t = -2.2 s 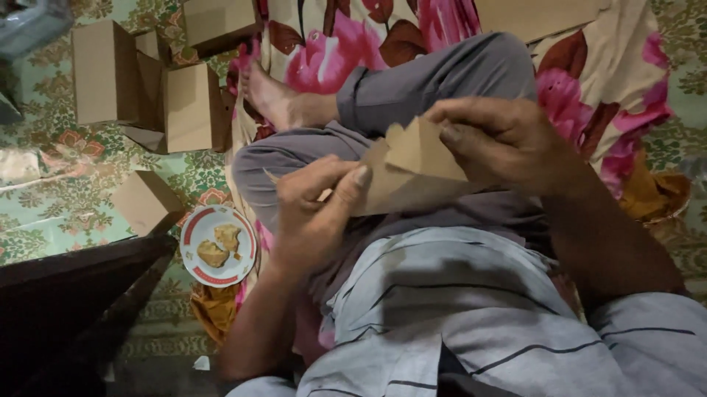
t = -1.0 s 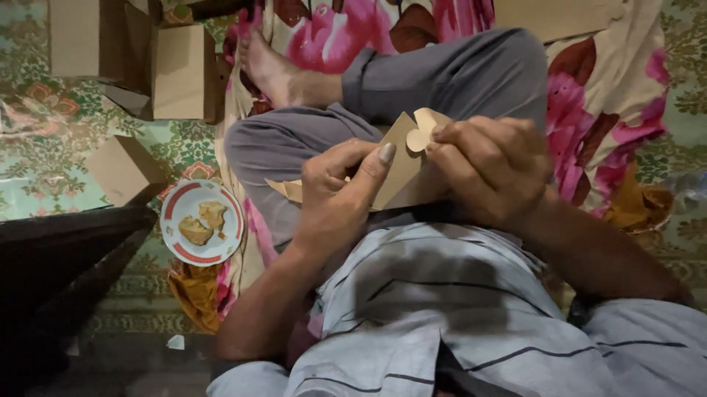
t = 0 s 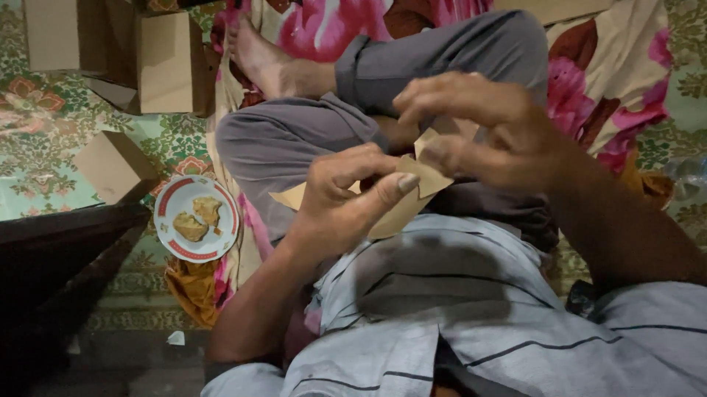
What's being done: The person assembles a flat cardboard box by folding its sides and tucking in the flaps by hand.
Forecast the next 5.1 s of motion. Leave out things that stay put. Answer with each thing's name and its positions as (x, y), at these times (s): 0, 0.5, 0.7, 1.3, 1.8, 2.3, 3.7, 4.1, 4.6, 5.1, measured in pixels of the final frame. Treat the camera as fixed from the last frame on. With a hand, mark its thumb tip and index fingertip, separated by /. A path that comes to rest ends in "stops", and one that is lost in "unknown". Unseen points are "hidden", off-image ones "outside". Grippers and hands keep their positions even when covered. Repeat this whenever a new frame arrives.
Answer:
brown cardboard box: (392, 201) (389, 202) (393, 203) (398, 198) (396, 177) (397, 179) (395, 184) (398, 190) (398, 185) (401, 203)
left hand: (408, 184)/(411, 179) (406, 175)/(412, 171) (408, 185)/(417, 172) (407, 182)/(411, 183) (391, 158)/(399, 165) (392, 162)/(399, 168) (395, 160)/(407, 162) (407, 168)/(415, 159) (392, 163)/(408, 157) (408, 194)/(421, 190)
right hand: (433, 154)/(414, 128) (432, 167)/(433, 168) (434, 165)/(436, 170) (450, 167)/(459, 173) (421, 151)/(426, 126) (425, 153)/(417, 125) (431, 147)/(430, 142) (421, 164)/(424, 148) (437, 153)/(435, 126) (452, 171)/(440, 165)

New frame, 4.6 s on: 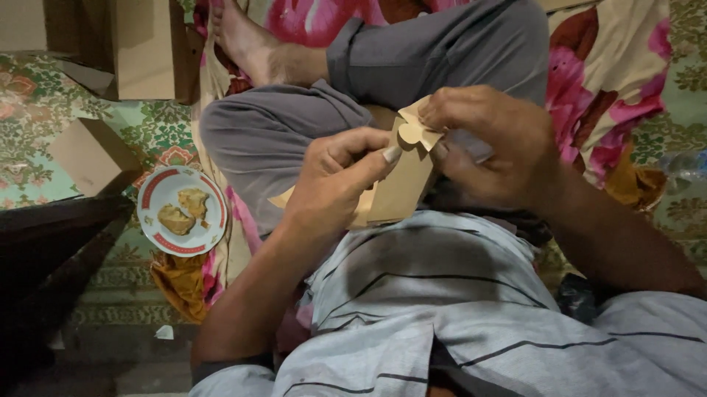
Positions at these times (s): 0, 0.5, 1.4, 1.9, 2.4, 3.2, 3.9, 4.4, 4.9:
brown cardboard box: (395, 182) (398, 201) (402, 201) (405, 197) (404, 196) (400, 191) (402, 195) stops
left hand: (390, 159)/(407, 153) (406, 192)/(419, 187) (407, 184)/(418, 183) (416, 176)/(421, 180) (418, 174)/(423, 181) (415, 164)/(420, 174) (417, 167)/(422, 177) (417, 166)/(424, 173) (423, 161)/(426, 161)
right hand: (436, 149)/(435, 121) (452, 168)/(440, 162) (468, 178)/(467, 174) (464, 191)/(472, 189) (465, 187)/(471, 183) (466, 169)/(470, 179) (462, 182)/(476, 180) (455, 183)/(462, 185) (457, 176)/(456, 170)

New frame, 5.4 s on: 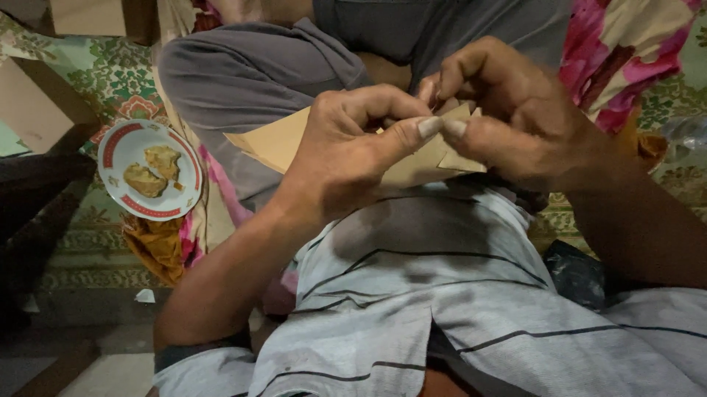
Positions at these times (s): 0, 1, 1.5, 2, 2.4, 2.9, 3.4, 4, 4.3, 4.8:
brown cardboard box: (407, 168) (412, 170) (432, 75) (429, 107) (437, 118) (421, 113) (421, 116) (419, 111) (407, 108) (371, 61)
left hand: (429, 131)/(433, 133) (432, 146)/(431, 156) (411, 118)/(405, 120) (435, 163)/(448, 143) (440, 172)/(444, 143) (440, 168)/(441, 159) (439, 163)/(446, 146) (434, 157)/(435, 151) (427, 168)/(438, 159) (313, 129)/(311, 88)
right hand: (460, 133)/(446, 95) (463, 125)/(472, 124) (476, 151)/(505, 69) (457, 158)/(466, 103) (466, 152)/(481, 123) (450, 152)/(456, 132) (447, 148)/(451, 134) (446, 144)/(453, 131) (433, 146)/(434, 134) (508, 77)/(502, 46)

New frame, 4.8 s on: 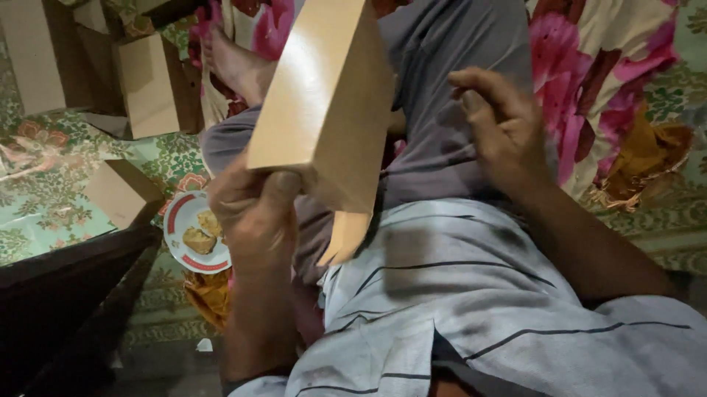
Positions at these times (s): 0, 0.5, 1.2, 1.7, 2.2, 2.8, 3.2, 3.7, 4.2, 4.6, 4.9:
brown cardboard box: (326, 121) (362, 146) (346, 159) (325, 151) (327, 149) (396, 132) (367, 131) (375, 127) (373, 129) (360, 139) (347, 137)
left hand: (287, 181)/(284, 149) (281, 207)/(285, 176) (205, 193)/(218, 143) (313, 208)/(314, 205) (288, 202)/(287, 196) (343, 205)/(344, 186) (332, 182)/(337, 163) (352, 186)/(354, 166) (355, 186)/(356, 167) (353, 178)/(361, 158) (349, 172)/(359, 153)
right hand: (468, 103)/(456, 78) (471, 69)/(438, 88) (400, 208)/(404, 194) (378, 216)/(365, 161) (460, 134)/(459, 121) (392, 154)/(412, 127) (396, 171)/(433, 157) (372, 148)/(390, 122) (378, 136)/(394, 113) (385, 132)/(388, 116) (375, 133)/(374, 127)

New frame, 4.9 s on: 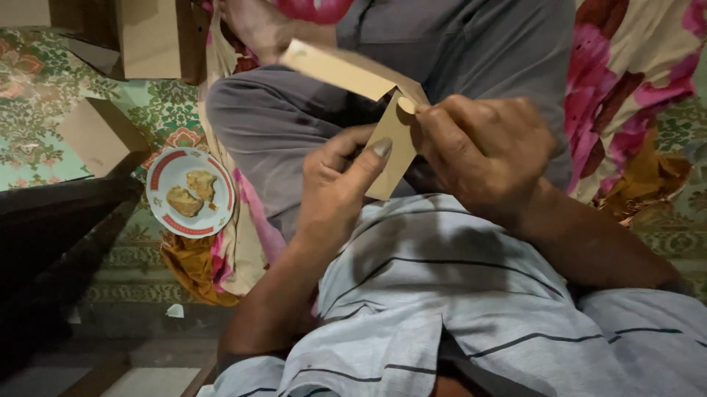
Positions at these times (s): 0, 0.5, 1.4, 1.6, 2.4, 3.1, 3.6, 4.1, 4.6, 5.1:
right hand: (418, 115)/(422, 108) (424, 109)/(432, 101) (420, 119)/(417, 118) (418, 125)/(417, 119) (416, 134)/(421, 131) (421, 147)/(420, 138) (422, 131)/(422, 124) (422, 124)/(422, 117) (421, 132)/(418, 127) (436, 140)/(435, 114)

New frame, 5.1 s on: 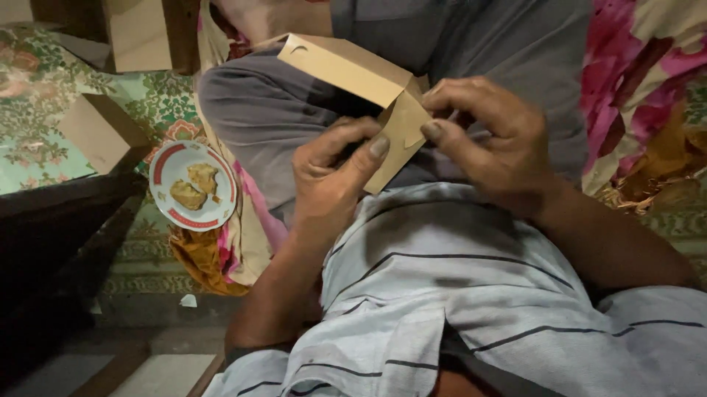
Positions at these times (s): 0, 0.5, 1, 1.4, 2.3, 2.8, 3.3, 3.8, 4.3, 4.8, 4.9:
brown cardboard box: (381, 105) (363, 95) (350, 108) (345, 111) (344, 116) (338, 119) (340, 121) (365, 150) (402, 97) (468, 42) (463, 62)
left hand: (383, 150)/(383, 134) (365, 150)/(370, 137) (372, 159)/(370, 151) (366, 160)/(355, 144) (365, 173)/(363, 163) (354, 176)/(339, 149) (339, 170)/(327, 141) (313, 214)/(302, 187) (314, 187)/(317, 153) (341, 139)/(319, 103) (353, 138)/(334, 105)
right hand: (432, 130)/(429, 102) (416, 150)/(418, 130) (402, 164)/(404, 144) (400, 166)/(403, 144) (412, 158)/(408, 143) (409, 157)/(404, 143) (411, 152)/(409, 150) (475, 88)/(441, 96) (518, 71)/(495, 68) (490, 84)/(479, 72) (470, 86)/(465, 77)

